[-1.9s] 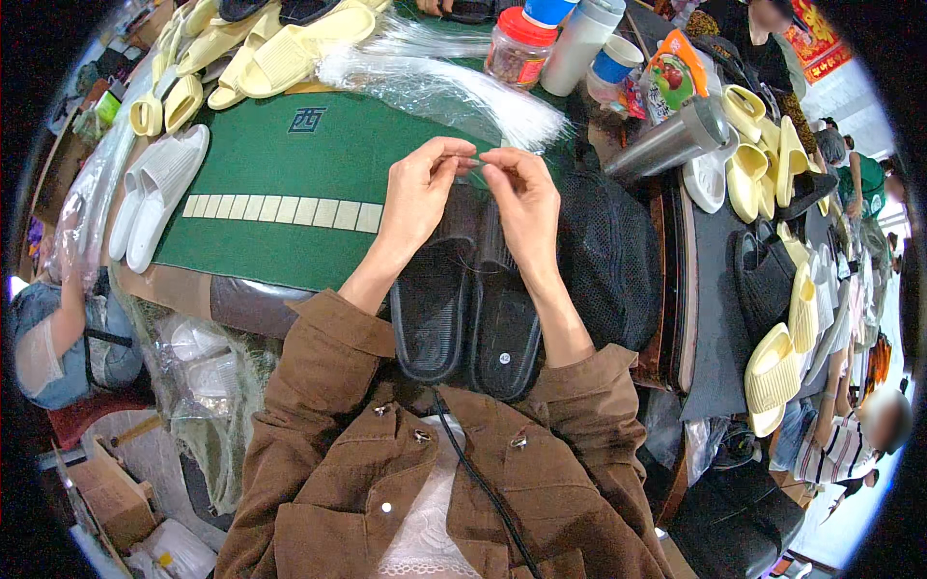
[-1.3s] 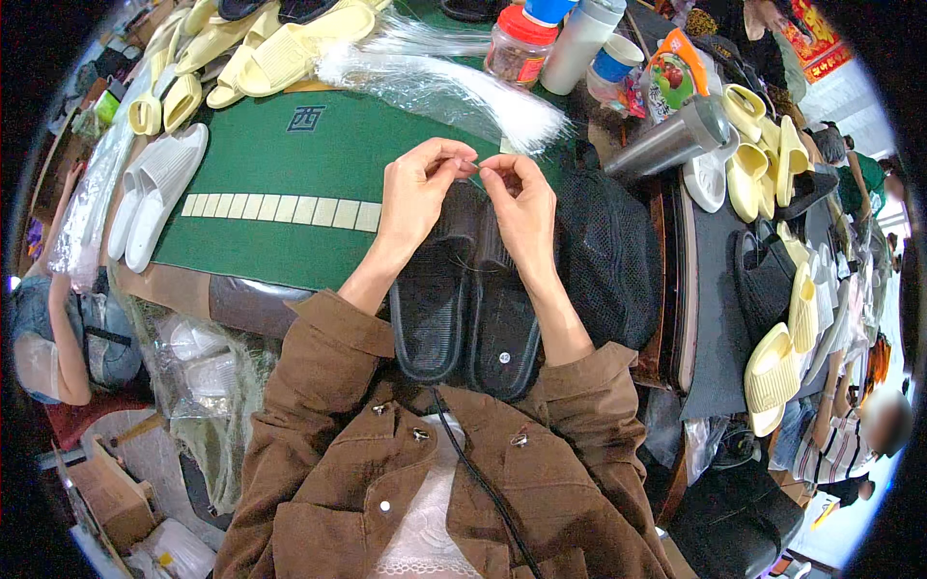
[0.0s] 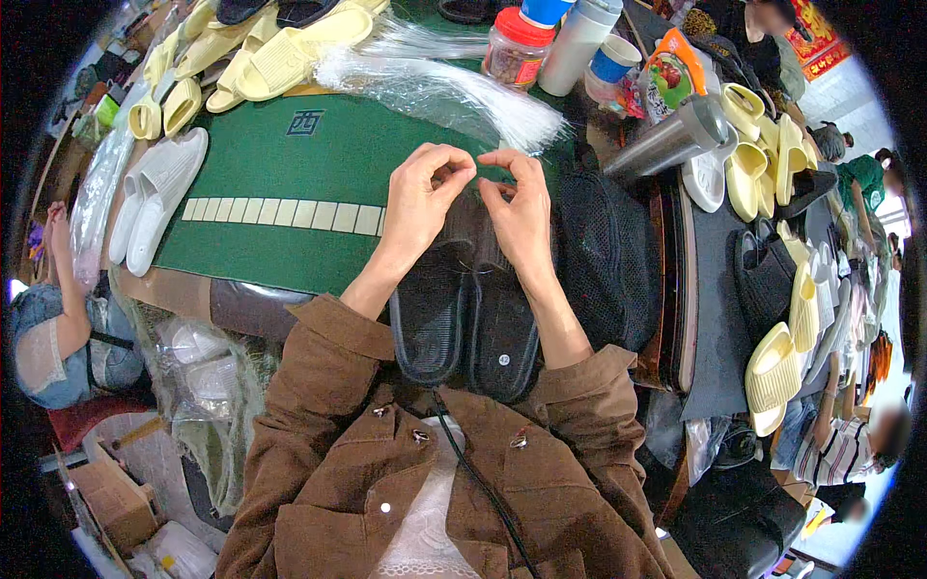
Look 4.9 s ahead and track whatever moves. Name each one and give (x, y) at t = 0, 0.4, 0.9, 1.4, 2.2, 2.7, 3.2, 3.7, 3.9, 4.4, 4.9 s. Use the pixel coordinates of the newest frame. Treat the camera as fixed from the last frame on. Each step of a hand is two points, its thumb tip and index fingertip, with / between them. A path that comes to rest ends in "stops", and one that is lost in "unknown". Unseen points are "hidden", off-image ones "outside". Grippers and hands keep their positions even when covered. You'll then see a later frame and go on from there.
pair of black slippers: (466, 289) (466, 289) (466, 289) (466, 289) (466, 289) (466, 289) (464, 263) (259, 209) (197, 197) (162, 185) (165, 200)
pair of yellow slippers: (779, 358) (779, 358) (779, 358) (779, 358) (771, 347) (783, 347) (720, 318) (497, 244) (487, 246) (430, 256) (428, 262)
clear plastic tie: (477, 168) (483, 170) (488, 161) (559, 225) (475, 192) (488, 195) hidden hidden hidden hidden hidden
left hand: (469, 172)/(467, 165) (481, 179)/(481, 168) (478, 180)/(484, 162) (458, 173)/(469, 165) (455, 171)/(464, 169) (442, 287)/(458, 270) (480, 319)/(478, 277) (257, 210)/(252, 194) (195, 198)/(190, 188) (202, 199)/(182, 180) (412, 248)/(403, 188)
right hand: (485, 179)/(486, 161) (475, 179)/(472, 162) (500, 160)/(486, 162) (767, 303)/(725, 288) (787, 366)/(803, 346) (793, 347)/(801, 334) (720, 325)/(709, 281) (507, 256)/(495, 230) (494, 255)/(486, 224) (483, 262)/(465, 232) (510, 240)/(499, 208)

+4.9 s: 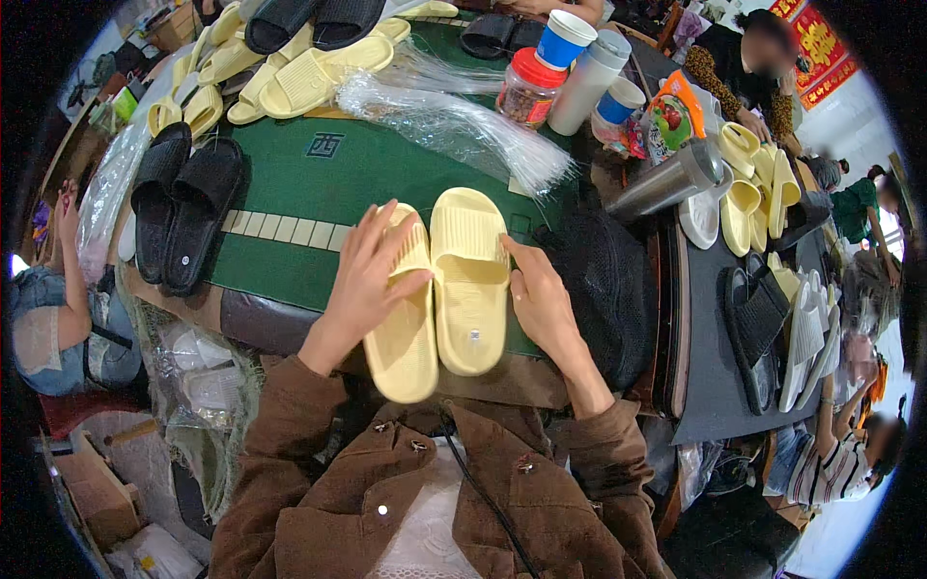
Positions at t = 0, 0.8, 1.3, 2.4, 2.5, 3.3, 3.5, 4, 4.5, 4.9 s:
pair of yellow slippers: (437, 289) (429, 290) (430, 293) (450, 311) (451, 312) (470, 320) stops
clear plastic tie: hidden hidden hidden hidden hidden hidden hidden (511, 322) (498, 433) (496, 445)
left hand: (424, 275)/(419, 218) (445, 268)/(456, 225) (447, 271)/(456, 227) (462, 294)/(476, 250) (464, 296)/(478, 252) (492, 308)/(508, 272) (492, 305)/(510, 255) (447, 310)/(461, 298) (420, 391)/(431, 381) (432, 410)/(441, 401)
right hand: (516, 273)/(507, 242) (620, 197)/(617, 175) (594, 234)/(589, 212) (562, 207)/(551, 189) (560, 205)/(549, 187) (535, 185)/(532, 171) (544, 197)/(536, 177) (597, 328)/(559, 309) (567, 335)/(575, 304) (537, 361)/(529, 359)

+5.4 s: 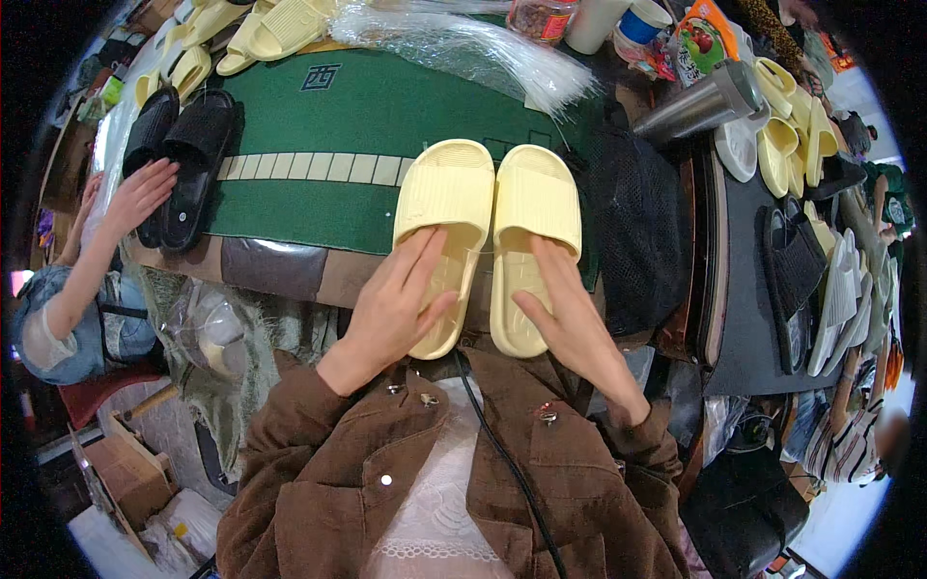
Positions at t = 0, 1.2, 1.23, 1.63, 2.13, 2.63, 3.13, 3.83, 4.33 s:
clear plastic tie: (488, 253) (493, 229) (493, 230) (482, 152) (497, 130) (501, 130) (511, 128) (507, 132) (514, 135)
left hand: (453, 297)/(439, 236) (504, 241)/(471, 241) (503, 241)/(471, 238) (507, 236)/(473, 233) (498, 260)/(472, 236) (501, 131)/(509, 114) (498, 136)/(499, 132) (500, 137)/(501, 132) (498, 149)/(502, 141)
right hand: (525, 288)/(534, 236) (530, 143)/(529, 129) (520, 130)/(520, 118) (504, 115)/(495, 108) (501, 108)/(494, 113) (506, 130)/(503, 123) (523, 133)/(516, 119) (515, 132)/(501, 118) (530, 120)/(512, 110)

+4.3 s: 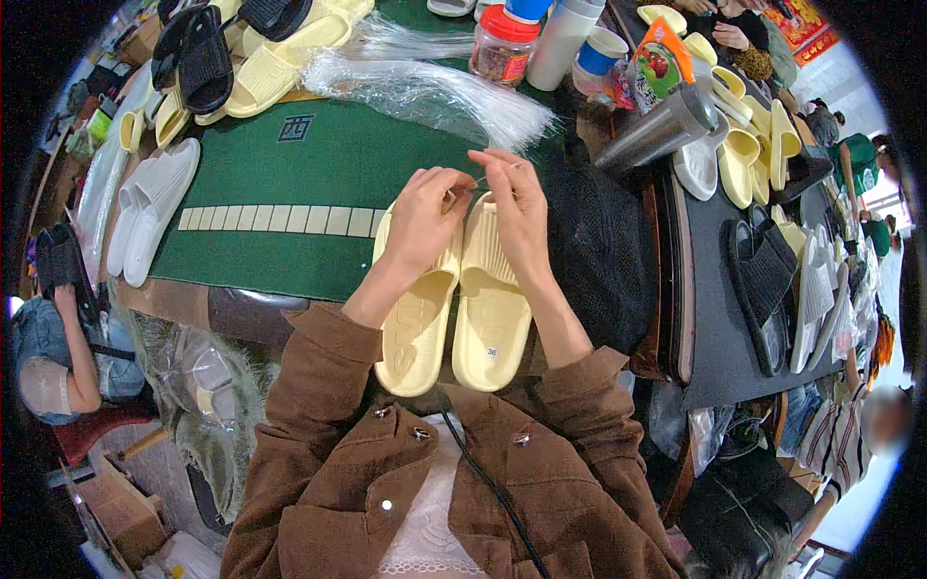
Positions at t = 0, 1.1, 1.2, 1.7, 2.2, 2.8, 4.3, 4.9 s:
pair of yellow slippers: (456, 295) (456, 295) (456, 295) (462, 277) (229, 201) (206, 200) stops
pair of black slippers: (760, 281) (760, 281) (760, 281) (760, 281) (753, 272) (709, 314) (432, 251) (428, 272)
clear plastic tie: hidden hidden hidden hidden hidden hidden (491, 269) (554, 270)
left hand: (464, 195)/(468, 187) (455, 188)/(463, 180) (452, 199)/(460, 190) (449, 331)/(461, 295) (222, 213)/(221, 192) (216, 228)/(214, 204) (449, 229)/(451, 183) (476, 289)/(488, 224)
right hand: (492, 166)/(475, 157) (702, 267)/(701, 248) (697, 268)/(697, 251) (776, 301)/(783, 287) (771, 277)/(780, 269) (733, 305)/(744, 296) (533, 266)/(519, 251) (580, 257)/(572, 254)

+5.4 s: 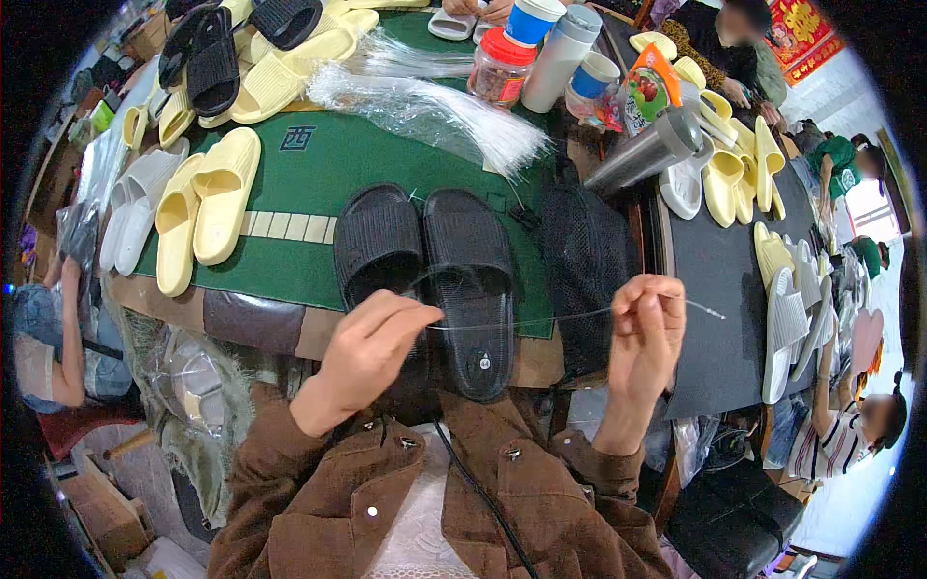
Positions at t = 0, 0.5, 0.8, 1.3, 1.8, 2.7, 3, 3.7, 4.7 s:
pair of black slippers: (426, 284) (426, 284) (426, 284) (423, 283) (425, 282) (426, 283) (427, 286) (424, 291) (431, 303)
clear plastic tie: (536, 320) (501, 406) (464, 378) (431, 293) (440, 285) (442, 276) (445, 280) (405, 197) (417, 190)
left hand: (417, 327)/(434, 312) (411, 373)/(427, 358) (377, 333)/(392, 317) (445, 320)/(401, 249) (448, 289)/(409, 258) (447, 280)/(413, 261) (443, 284)/(414, 272) (446, 295)/(413, 272) (413, 200)/(414, 182)
right hand: (649, 293)/(648, 291) (518, 327)/(508, 314) (506, 316)/(499, 311) (445, 284)/(450, 273) (446, 272)/(449, 278) (497, 213)/(503, 205) (494, 200)/(501, 194) (410, 195)/(413, 186) (430, 180)/(421, 167)

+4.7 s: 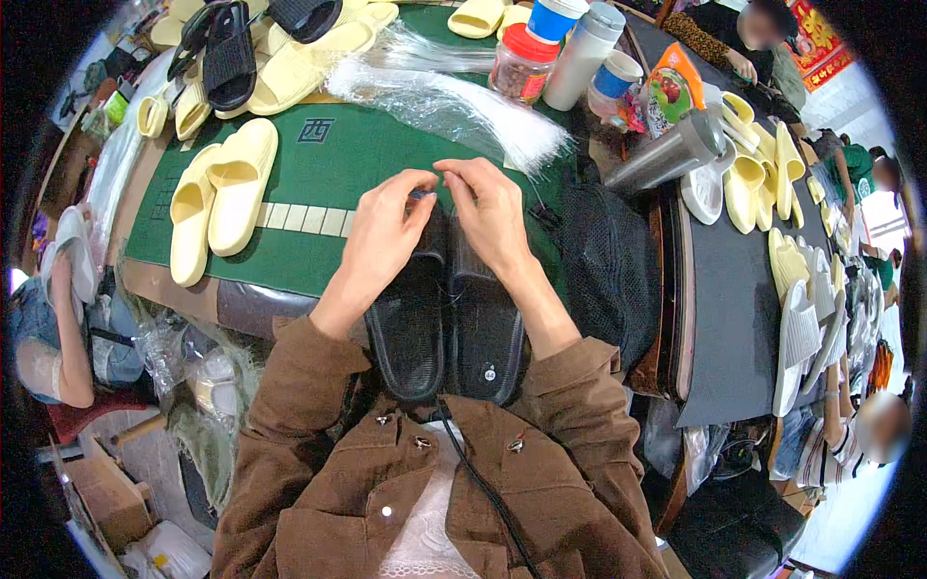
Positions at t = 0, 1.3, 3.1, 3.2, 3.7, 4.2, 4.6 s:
pair of black slippers: (445, 301) (445, 301) (445, 301) (445, 301) (445, 301) (440, 283) (420, 261)
clear plastic tie: (437, 185) (449, 183) (530, 228) (482, 201) hidden hidden hidden
left hand: (433, 196)/(434, 178) (445, 187)/(443, 184) (445, 191)/(455, 183) (439, 193)/(448, 185) (434, 208)/(447, 199) (445, 351)/(470, 303) (419, 278)/(425, 245)
right hand: (451, 176)/(442, 163) (456, 185)/(448, 168) (664, 243)/(641, 212) (814, 338)/(813, 316) (795, 360)/(817, 341) (798, 364)/(810, 339) (806, 343)/(812, 330)

